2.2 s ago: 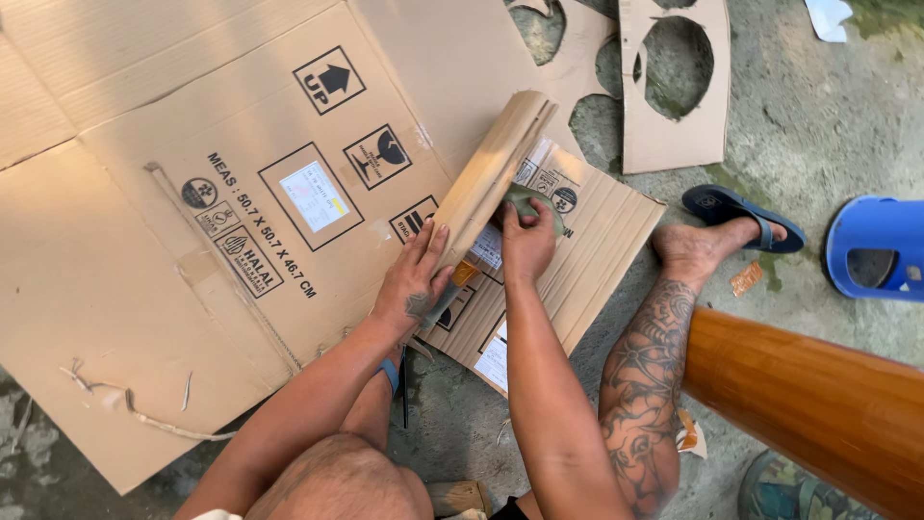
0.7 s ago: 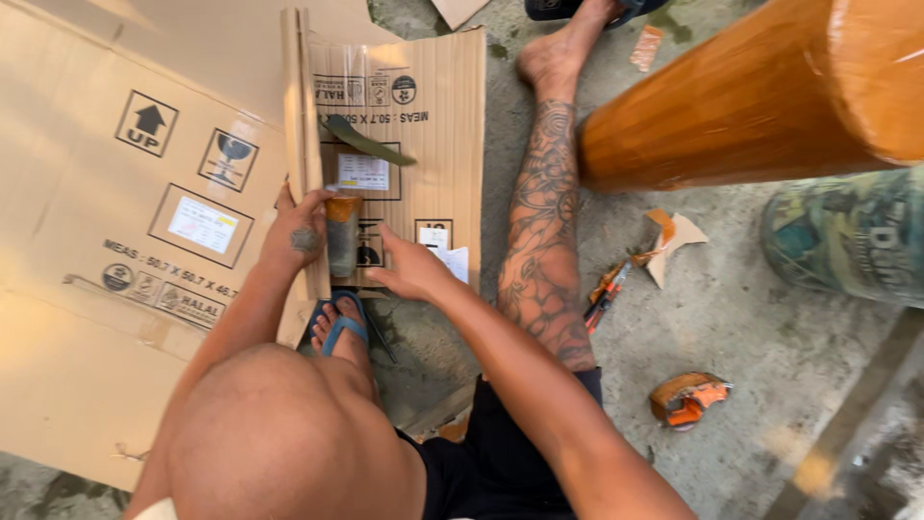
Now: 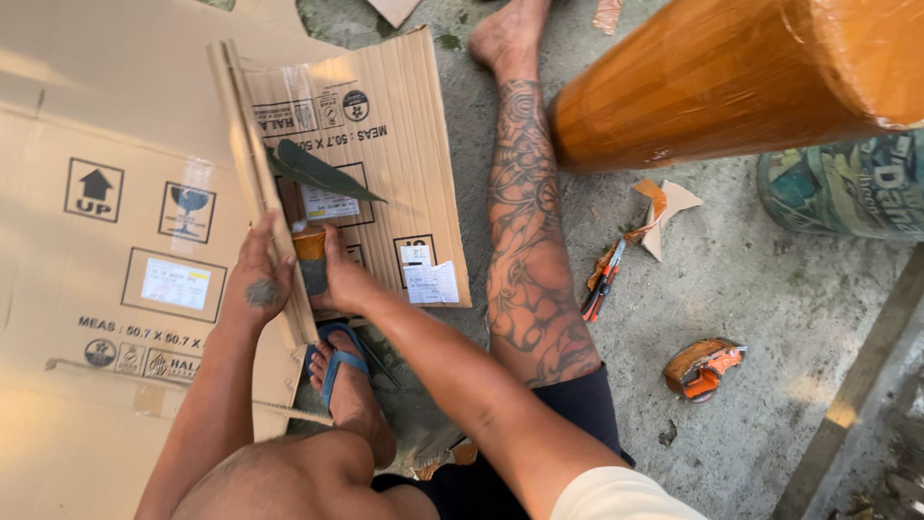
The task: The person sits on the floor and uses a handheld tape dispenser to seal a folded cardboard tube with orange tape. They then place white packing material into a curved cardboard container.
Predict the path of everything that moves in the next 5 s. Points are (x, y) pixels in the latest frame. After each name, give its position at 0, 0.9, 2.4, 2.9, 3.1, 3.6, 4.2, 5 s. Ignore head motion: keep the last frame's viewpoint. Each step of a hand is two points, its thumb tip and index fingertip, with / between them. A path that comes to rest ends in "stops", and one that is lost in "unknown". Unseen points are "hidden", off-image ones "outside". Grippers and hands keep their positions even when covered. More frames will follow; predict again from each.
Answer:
partly rolled cardboard sheet: (332, 188) (327, 187) (346, 199) (320, 183) (311, 187) (307, 192) (329, 180) (328, 187)
orange tape dispenser: (703, 368) (703, 368) (632, 244) (352, 242) (349, 239) (333, 233) (317, 239) (300, 237)
green-leaf plant with taped root bag: (306, 209) (310, 203) (301, 188) stops
left hand: (291, 255)/(270, 205) (296, 256)/(242, 217) (312, 252)/(273, 241) (326, 265)/(286, 242) (329, 264)/(288, 244) (306, 261)/(313, 247) (304, 233)/(311, 232) (301, 240)/(276, 242)
right hand: (297, 295)/(315, 208) (312, 304)/(332, 207) (634, 286)/(647, 261) (378, 266)/(376, 232) (373, 263)/(372, 228) (361, 252)/(363, 221) (344, 259)/(349, 225) (332, 252)/(337, 222)

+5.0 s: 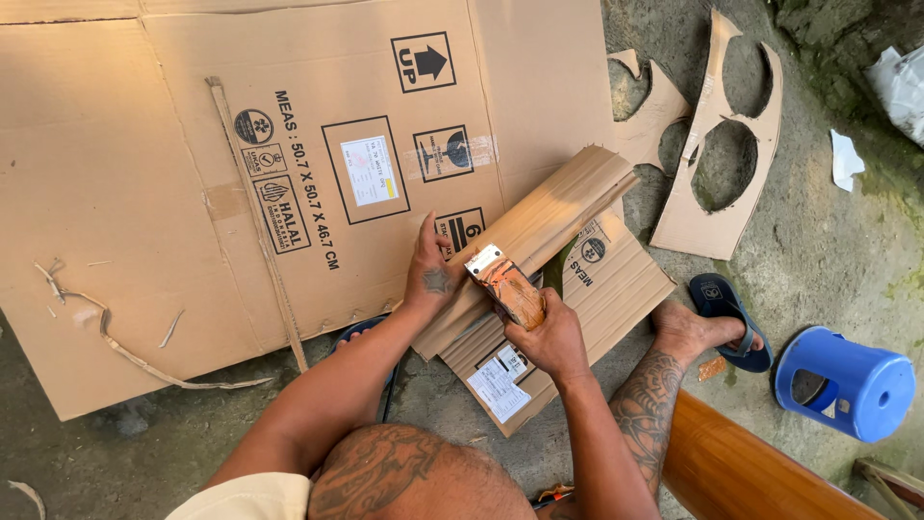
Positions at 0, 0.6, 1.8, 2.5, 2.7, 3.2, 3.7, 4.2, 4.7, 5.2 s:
orange tape dispenser: (507, 287) (505, 283) (507, 297) (516, 324) (515, 323) (520, 340) (515, 327) (509, 316) (499, 314) (490, 400)
left hand: (466, 259)/(450, 235) (493, 344)/(464, 262) (477, 318)/(468, 236) (479, 309)/(469, 238) (472, 316)/(498, 259) (475, 308)/(496, 273) (495, 307)/(489, 273) (491, 291)/(485, 268) (489, 287)/(485, 264) (497, 282)/(499, 280)
right hand: (512, 323)/(529, 306) (507, 319)/(531, 289) (506, 338)/(513, 294) (515, 364)/(524, 327) (512, 362)/(522, 328) (521, 379)/(525, 342) (508, 361)/(515, 321) (506, 342)/(511, 303) (495, 336)/(507, 300) (486, 434)/(494, 385)

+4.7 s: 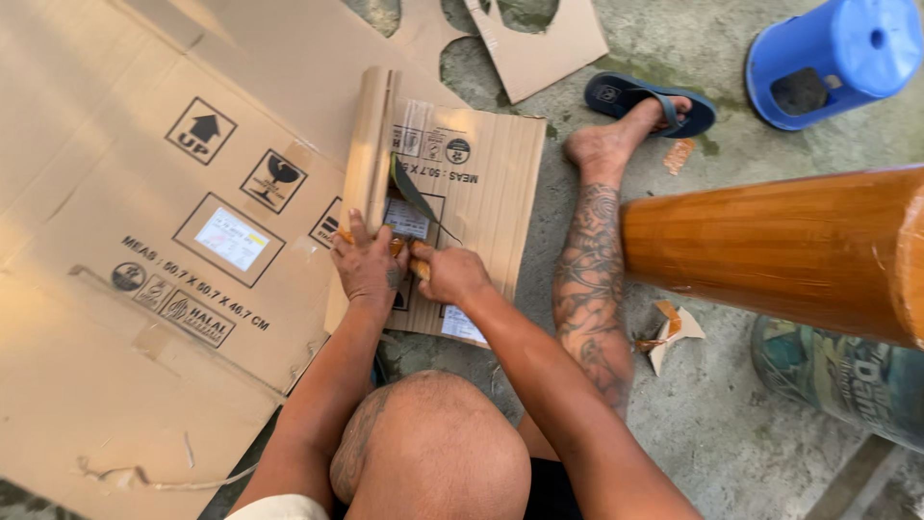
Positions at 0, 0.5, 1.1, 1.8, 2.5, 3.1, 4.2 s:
partly rolled cardboard sheet: (419, 209) (425, 208) (428, 204) (429, 191) (422, 208) stops
orange tape dispenser: (419, 264) (450, 337) (453, 329) (464, 309) (447, 335) (437, 351) (409, 310)
left hand: (404, 249)/(385, 234) (407, 241)/(405, 237) (418, 254)/(402, 227) (382, 269)/(343, 229) (373, 318)/(384, 305) (368, 329)/(401, 330) (327, 266)/(334, 269)
right hand: (427, 283)/(418, 248) (462, 365)/(447, 322) (460, 360)/(450, 318) (472, 338)/(473, 278) (467, 364)/(454, 316) (465, 373)/(438, 330) (439, 339)/(400, 294)

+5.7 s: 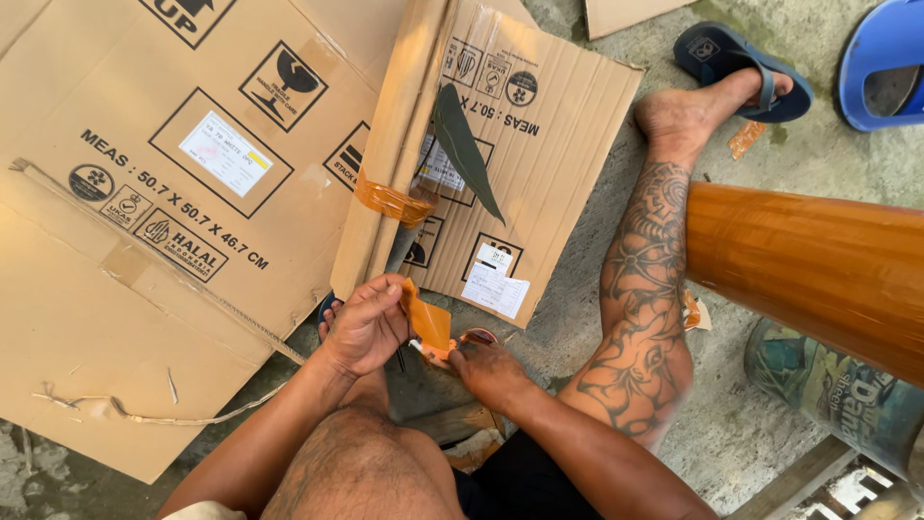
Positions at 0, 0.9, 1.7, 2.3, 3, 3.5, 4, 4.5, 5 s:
strip of orange tape: (426, 318) (430, 305) (463, 241) (441, 230) (441, 228) (444, 225) (437, 229) (440, 211) (435, 220)
left hand: (392, 288)/(406, 290) (392, 278)/(405, 279) (445, 237)/(446, 235) (429, 255)/(433, 246) (421, 251)/(433, 240) (423, 259)/(425, 248) (482, 247)/(470, 225) (467, 254)/(446, 216) (460, 296)/(436, 248)
right hand: (462, 372)/(458, 360) (455, 328)/(451, 321) (482, 231)/(480, 237) (455, 193)/(455, 187) (451, 182)/(450, 178) (447, 181)/(474, 156) (442, 183)/(472, 156) (438, 183)/(471, 165) (447, 176)/(473, 176)

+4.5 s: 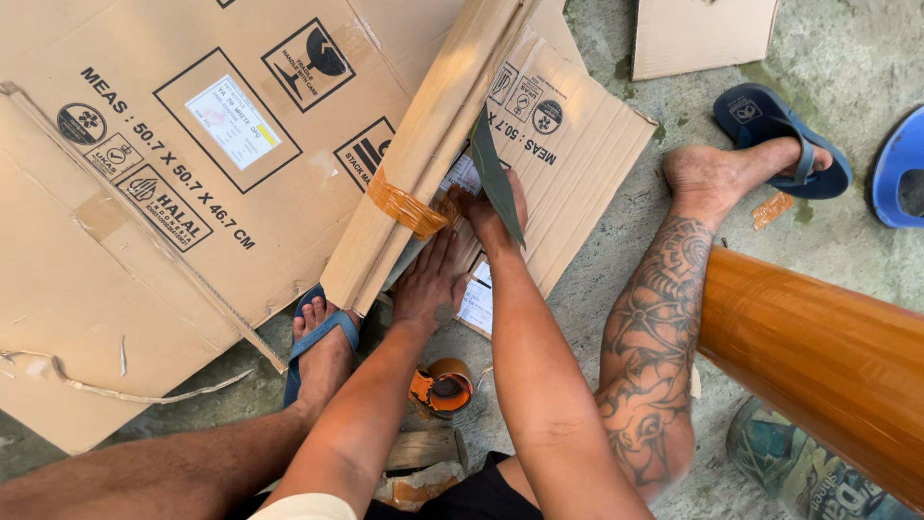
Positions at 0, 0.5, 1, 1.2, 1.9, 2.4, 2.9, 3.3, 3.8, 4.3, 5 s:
partly rolled cardboard sheet: (476, 152) (476, 152) (476, 152) (476, 152) (501, 171) (497, 173) (493, 173) (473, 164) stops
orange tape dispenser: (440, 387) (440, 387) (440, 387) (440, 387) (440, 387) (438, 378) (432, 370) (466, 349) (439, 325) (424, 264) (422, 244)
left hand: (466, 273)/(451, 230) (450, 315)/(435, 261) (328, 305)/(332, 243) (358, 247)/(327, 174) (422, 237)/(388, 163) (421, 237)/(378, 166) (369, 200)/(364, 172) (406, 303)/(417, 268) (401, 283)/(409, 281) (356, 164)/(356, 176) (368, 155)/(366, 165)
right hand: (450, 194)/(487, 183) (461, 190)/(488, 195) (440, 290)/(450, 260) (418, 398)/(454, 384) (467, 223)/(443, 212) (418, 415)/(437, 415) (438, 399)/(453, 389) (505, 396)/(496, 374) (478, 366)/(475, 306) (460, 320)/(432, 246) (456, 294)/(428, 216)

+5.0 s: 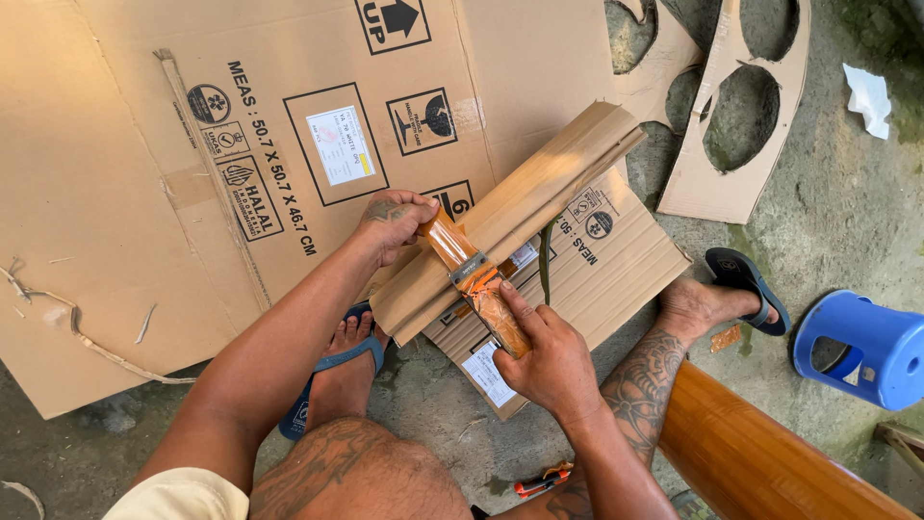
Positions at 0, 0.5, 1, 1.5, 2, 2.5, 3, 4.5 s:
partly rolled cardboard sheet: (537, 246) (537, 246) (537, 246) (542, 255) (544, 258) (539, 256) (536, 267) (527, 261)
orange tape dispenser: (489, 302) (496, 299) (499, 297) (501, 301) (501, 299) (501, 299) (503, 291) (512, 241)
left hand: (439, 205)/(433, 213) (450, 212)/(450, 221) (451, 217)/(449, 223) (450, 224)/(443, 206) (459, 244)/(446, 219) (437, 387)/(433, 398) (455, 356)/(463, 361) (463, 232)/(449, 169)
right hand: (505, 352)/(504, 282) (510, 347)/(510, 283) (513, 345)/(515, 284) (513, 345)/(517, 285) (512, 343)/(517, 286) (510, 342)/(519, 288) (504, 334)/(523, 277) (482, 269)/(538, 234)

